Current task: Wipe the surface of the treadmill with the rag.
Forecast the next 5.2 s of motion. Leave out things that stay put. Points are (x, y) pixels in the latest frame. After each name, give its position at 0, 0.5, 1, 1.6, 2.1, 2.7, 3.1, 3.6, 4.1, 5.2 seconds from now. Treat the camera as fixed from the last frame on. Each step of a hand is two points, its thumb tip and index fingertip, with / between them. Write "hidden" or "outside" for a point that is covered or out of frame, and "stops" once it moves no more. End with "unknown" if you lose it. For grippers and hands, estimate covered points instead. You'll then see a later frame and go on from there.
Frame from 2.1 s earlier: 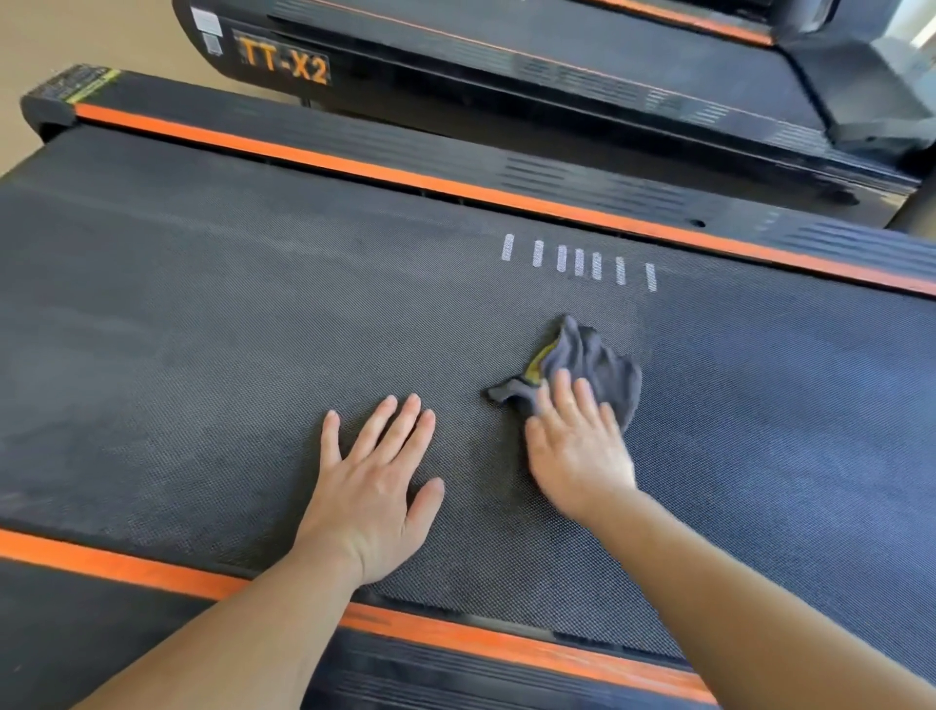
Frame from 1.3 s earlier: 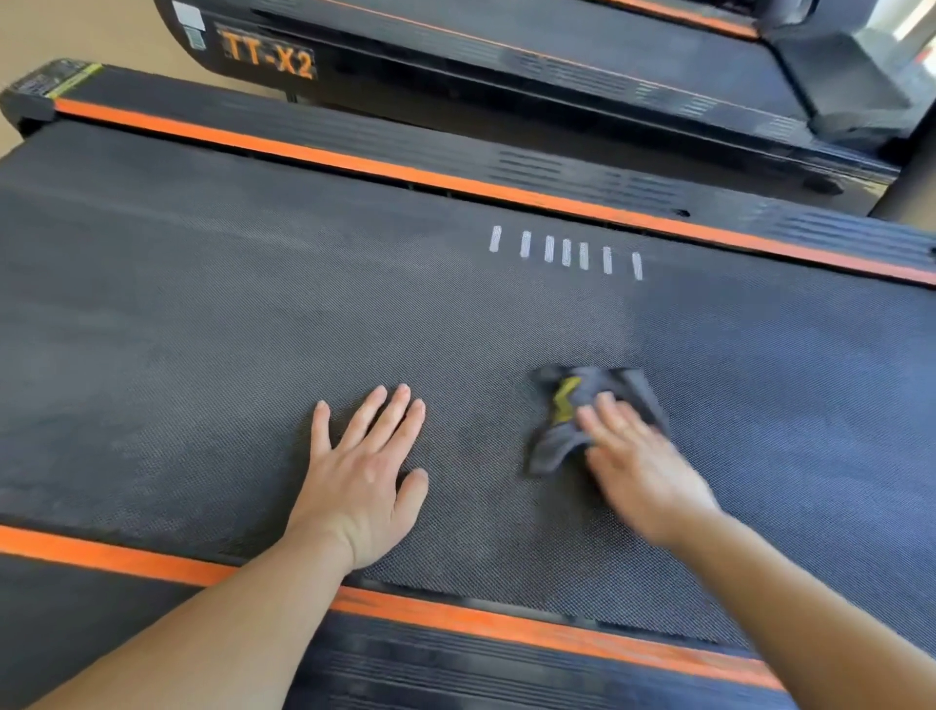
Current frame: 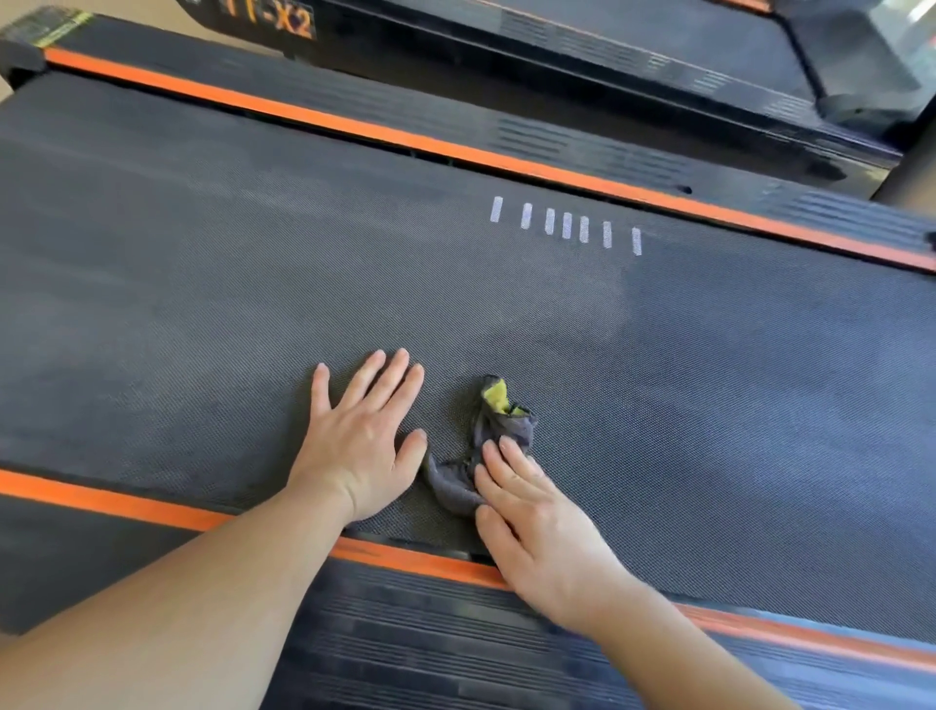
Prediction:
gray and yellow rag: (488, 448) (495, 470) (562, 455) (621, 376) (580, 376) (554, 389) (393, 403) (372, 390) (392, 343) (470, 304)
left hand: (420, 428)/(415, 367) (421, 427)/(416, 365) (420, 428)/(415, 367) (421, 426)/(416, 365) (422, 426)/(417, 365) (397, 422)/(393, 357) (341, 411)/(323, 354) (340, 412)/(317, 343) (342, 409)/(319, 347) (346, 405)/(317, 339)
right hand: (482, 508)/(463, 468) (513, 443)/(526, 446) (670, 405)/(690, 377) (579, 379)/(581, 348) (573, 407)/(569, 370) (549, 412)/(556, 378) (402, 457)/(387, 424) (375, 455)/(365, 429) (373, 399)/(374, 377) (433, 343)/(450, 333)

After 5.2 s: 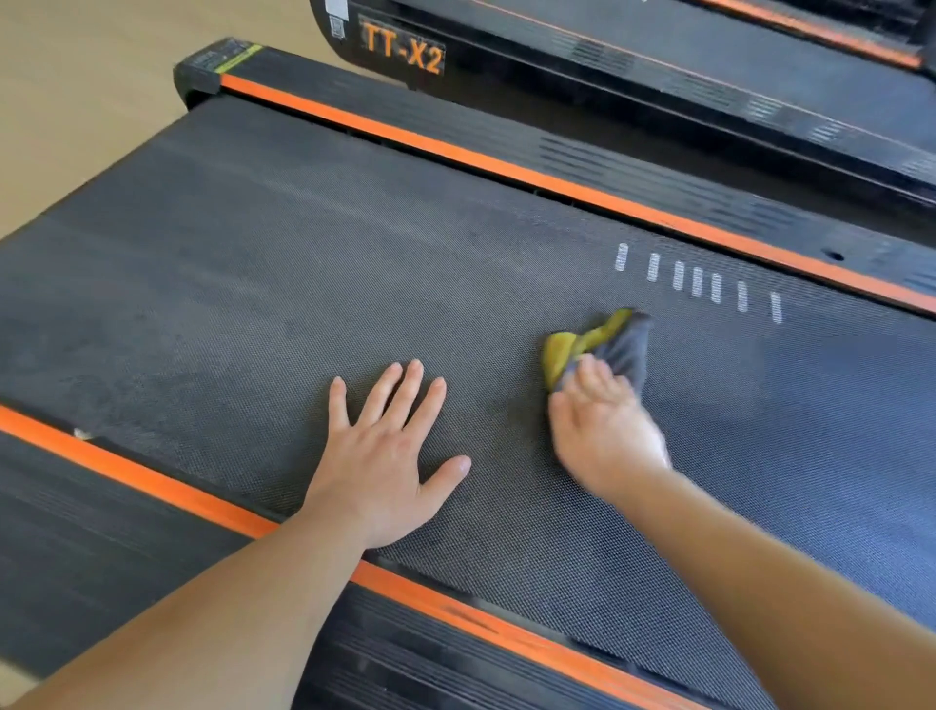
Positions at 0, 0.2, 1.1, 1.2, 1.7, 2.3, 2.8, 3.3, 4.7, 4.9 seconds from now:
gray and yellow rag: (600, 359) (491, 401) (559, 404) (579, 394) (752, 387) (740, 319) (721, 311) (698, 325) (724, 279) (730, 278)
left hand: (467, 452)/(440, 375) (467, 452)/(436, 383) (466, 451)/(439, 375) (463, 453)/(437, 378) (601, 386)/(574, 323) (606, 378)/(583, 315) (605, 379)/(581, 319) (607, 378)/(581, 320) (597, 385)/(567, 338) (599, 383)/(570, 336)
right hand: (559, 397)/(567, 384) (497, 454)/(486, 412) (498, 512)/(492, 441) (562, 460)/(549, 410) (708, 413)/(712, 383) (711, 336)/(709, 311) (696, 327)/(699, 304) (688, 349)/(688, 316) (710, 299)/(701, 278) (697, 296)/(702, 266)

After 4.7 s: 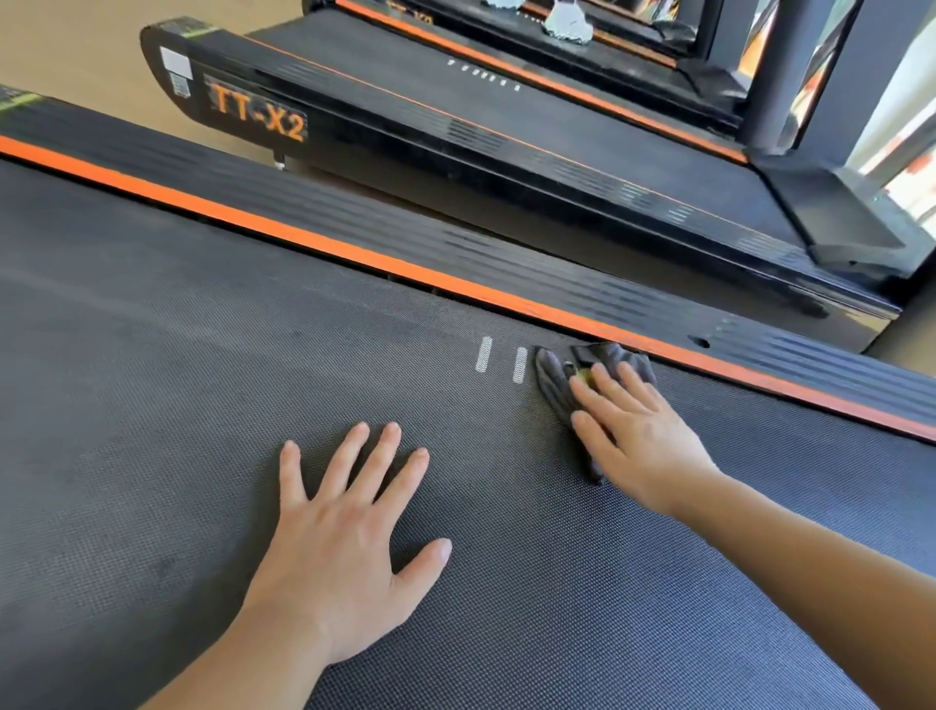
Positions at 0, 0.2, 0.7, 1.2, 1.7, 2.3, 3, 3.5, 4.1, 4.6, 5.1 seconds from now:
gray and yellow rag: (591, 385) (600, 378) (543, 417) (533, 372) (600, 367) (559, 386) (440, 542) (515, 382) (421, 396) (387, 406) (502, 360)
left hand: (443, 544)/(415, 468) (446, 541)/(417, 465) (445, 543)/(416, 468) (446, 541)/(418, 463) (445, 541)/(418, 461) (443, 546)/(412, 472) (335, 549)/(332, 438) (296, 558)/(283, 454) (295, 560)/(282, 460) (294, 560)/(277, 458) (294, 559)/(280, 451)
right hand: (575, 415)/(570, 380) (568, 401)/(573, 361) (520, 463)/(510, 413) (491, 392)/(493, 358) (573, 376)/(581, 354) (522, 413)/(533, 374) (410, 643)/(425, 573) (474, 406)/(498, 376) (366, 439)/(390, 392) (349, 463)/(362, 411) (463, 381)/(484, 369)

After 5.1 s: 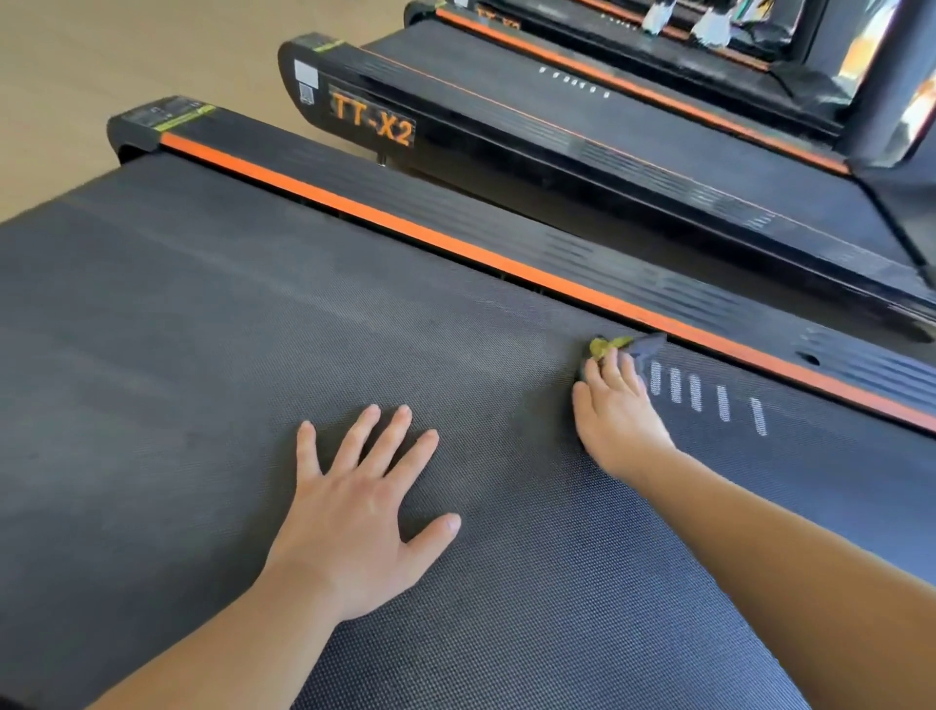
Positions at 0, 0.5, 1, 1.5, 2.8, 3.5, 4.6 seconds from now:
gray and yellow rag: (619, 360) (572, 363) (621, 335) (643, 339) (489, 583) (480, 489) (699, 626)
left hand: (459, 513)/(435, 423) (452, 517)/(426, 444) (454, 518)/(427, 444) (454, 517)/(427, 443) (382, 588)/(374, 477) (379, 579)/(372, 476) (381, 587)/(373, 480)
right hand: (585, 376)/(594, 367) (527, 416)/(515, 376) (581, 349)/(584, 347) (630, 348)/(635, 360) (446, 706)/(454, 598) (445, 569)/(449, 493) (624, 651)/(656, 604)

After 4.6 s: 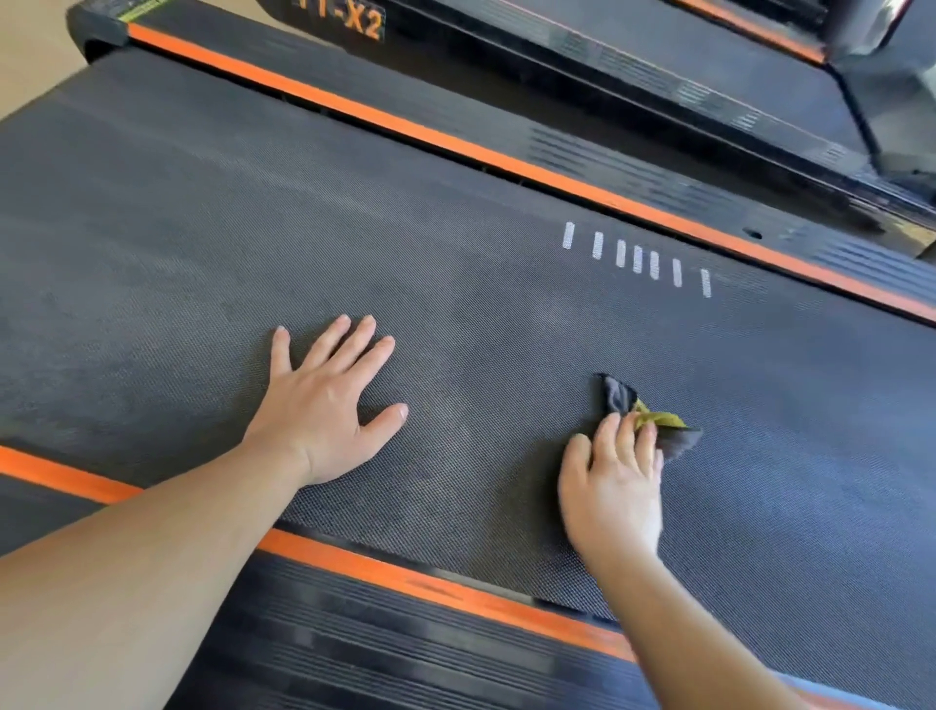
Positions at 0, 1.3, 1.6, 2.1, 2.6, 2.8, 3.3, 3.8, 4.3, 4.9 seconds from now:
gray and yellow rag: (642, 419) (525, 363) (524, 370) (532, 380) (541, 376) (532, 384) (462, 423) (463, 418) (520, 416) (547, 381)
left hand: (405, 399)/(389, 332) (403, 399)/(390, 332) (404, 398)/(392, 333) (403, 397)/(389, 329) (404, 397)/(390, 330) (404, 398)/(390, 328) (310, 395)/(295, 325) stops
right hand: (587, 437)/(613, 415) (464, 424)/(487, 365) (492, 394)/(500, 363) (484, 414)/(517, 382) (508, 400)/(511, 406) (510, 363)/(504, 396) (371, 443)/(399, 390) (385, 437)/(398, 395) (471, 412)/(473, 373) (494, 352)/(503, 335)

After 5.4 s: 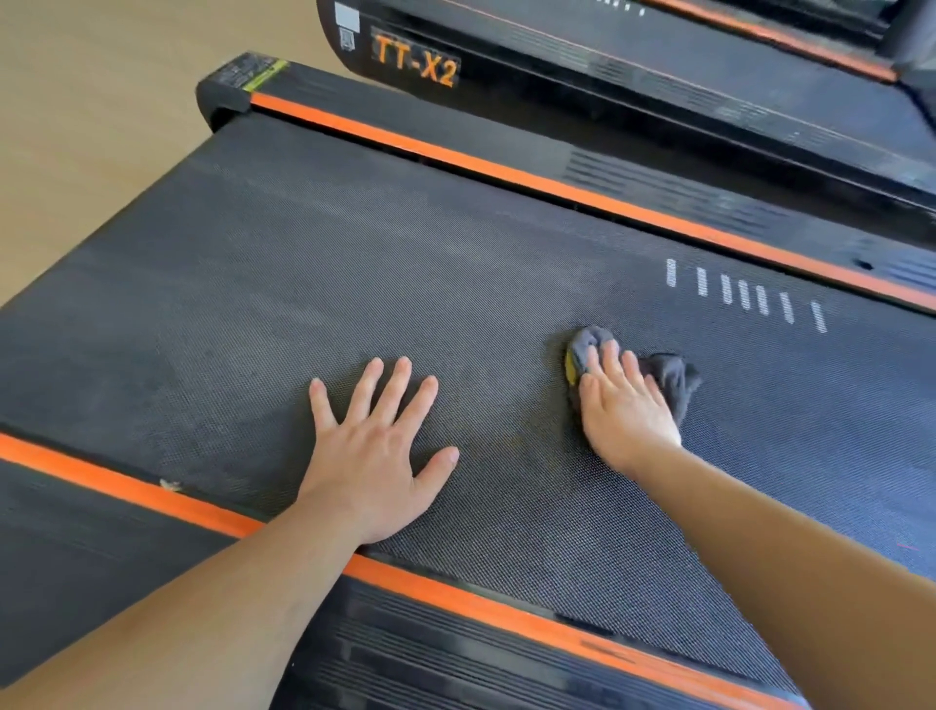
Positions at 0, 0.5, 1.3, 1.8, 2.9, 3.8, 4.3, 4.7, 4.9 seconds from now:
gray and yellow rag: (630, 384) (684, 479) (591, 507) (581, 451) (580, 480) (692, 430) (740, 513) (564, 549) (654, 488)
left hand: (455, 444)/(432, 371) (457, 446)/(432, 375) (456, 446)/(432, 374) (454, 444)/(432, 371) (456, 447)/(433, 375) (454, 446)/(432, 374) (446, 444)/(428, 373) (372, 430)/(356, 364) (357, 426)/(337, 362)
right hand: (591, 372)/(592, 343) (635, 477)/(622, 437) (606, 528)/(574, 483) (576, 459)/(555, 423) (565, 488)/(549, 446) (614, 435)/(626, 419) (698, 550)/(692, 512) (542, 603)/(536, 535) (612, 509)/(616, 472)

